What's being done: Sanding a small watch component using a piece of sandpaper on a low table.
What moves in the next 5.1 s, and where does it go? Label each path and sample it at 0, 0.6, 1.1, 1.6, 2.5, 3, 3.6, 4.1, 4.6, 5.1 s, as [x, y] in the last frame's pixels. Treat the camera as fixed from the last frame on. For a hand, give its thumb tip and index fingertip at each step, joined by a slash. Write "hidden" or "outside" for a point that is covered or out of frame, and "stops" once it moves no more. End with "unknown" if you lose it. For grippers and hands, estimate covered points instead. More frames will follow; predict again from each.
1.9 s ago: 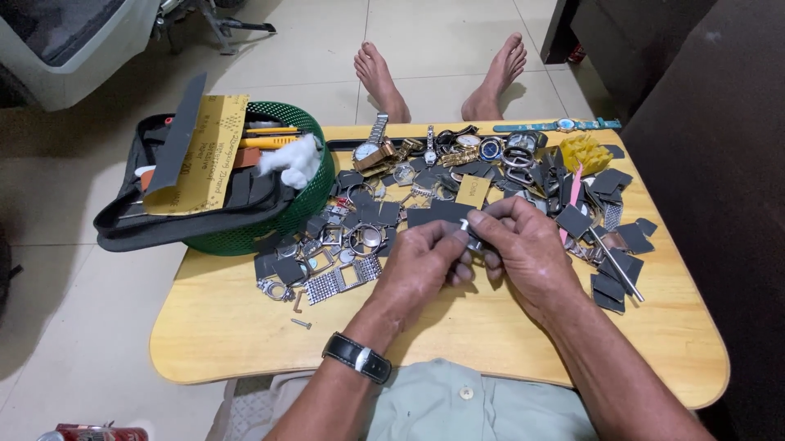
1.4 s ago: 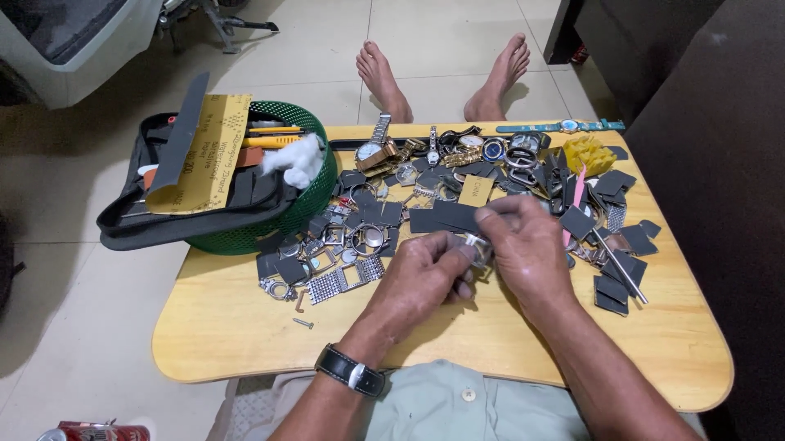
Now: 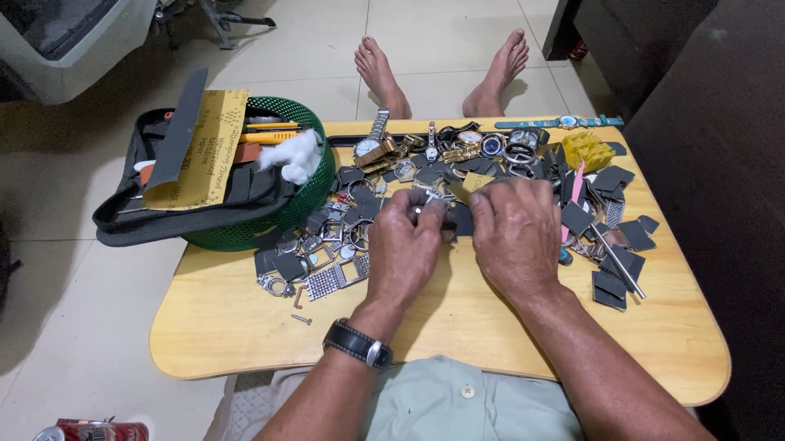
silver watch case: [433, 200] hidden hidden hidden [414, 191] stops
small gray sandpaper piece with yellow backing: [461, 192] [478, 187] [466, 197] [461, 210] [460, 220] [459, 227] [460, 218] stops
left hand: [433, 206]/[433, 203] [422, 180]/[417, 165] [450, 203]/[455, 201] [449, 218]/[455, 215] [450, 226]/[454, 214] [436, 223]/[454, 214] [457, 228]/[439, 200] [454, 232]/[457, 225] [450, 227]/[458, 224] [444, 212]/[455, 218]
right hand: [480, 197]/[479, 200] [497, 188]/[492, 192] [470, 210]/[469, 210] [464, 220]/[467, 206] [468, 228]/[466, 213] [469, 230]/[463, 217] [461, 226]/[461, 222] [462, 218]/[463, 219] stops

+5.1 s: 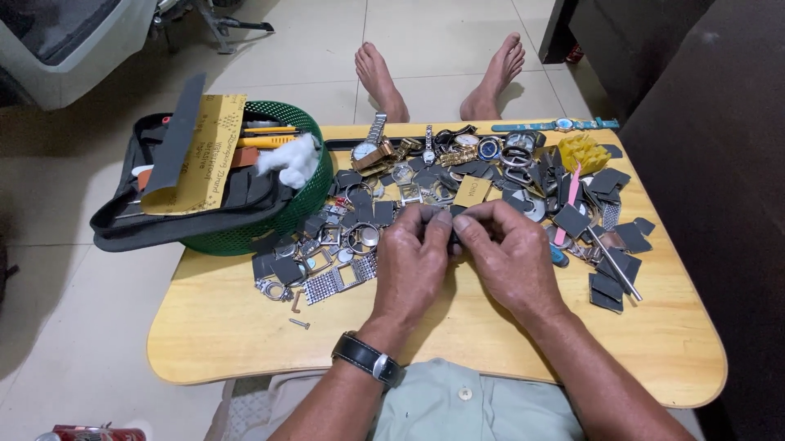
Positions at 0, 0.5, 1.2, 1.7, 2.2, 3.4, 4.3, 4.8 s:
small metal watch component: hidden hidden hidden hidden [438, 233] [460, 240] [465, 242] [458, 240]
left hand: [441, 215]/[452, 221] [368, 237]/[366, 237] [379, 248]/[364, 247] [373, 245]/[367, 247] [429, 229]/[432, 229] [455, 243]/[467, 245] [459, 248]/[471, 250] [447, 240]/[463, 246]
right hand: [460, 221]/[458, 221] [462, 221]/[460, 210] [457, 227]/[448, 211] [455, 229]/[447, 210] [475, 216]/[480, 194] [467, 219]/[469, 209] [469, 216]/[469, 209] [466, 224]/[462, 211]

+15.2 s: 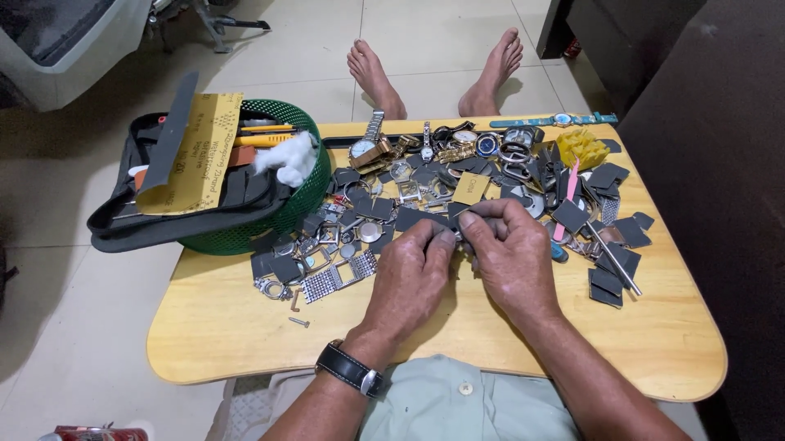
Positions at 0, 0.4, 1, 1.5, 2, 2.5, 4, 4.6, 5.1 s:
right hand: [466, 222]/[472, 214] [463, 225]/[467, 219] [466, 218]/[470, 212] [463, 224]/[464, 219] [462, 229]/[464, 222] [463, 224]/[465, 218] [492, 206]/[495, 201] [470, 218]/[478, 213] [471, 219]/[476, 213]

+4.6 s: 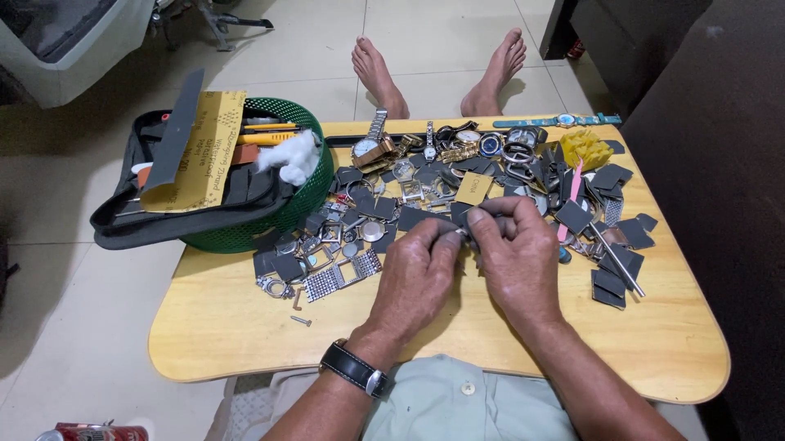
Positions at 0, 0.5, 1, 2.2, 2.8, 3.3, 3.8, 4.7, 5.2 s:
left hand: [450, 239]/[466, 239] [447, 238]/[460, 242] [447, 239]/[459, 244] [448, 237]/[461, 247] [443, 239]/[455, 244] [437, 239]/[454, 242] [433, 235]/[451, 240] [442, 236]/[456, 241] [446, 241]/[457, 246]

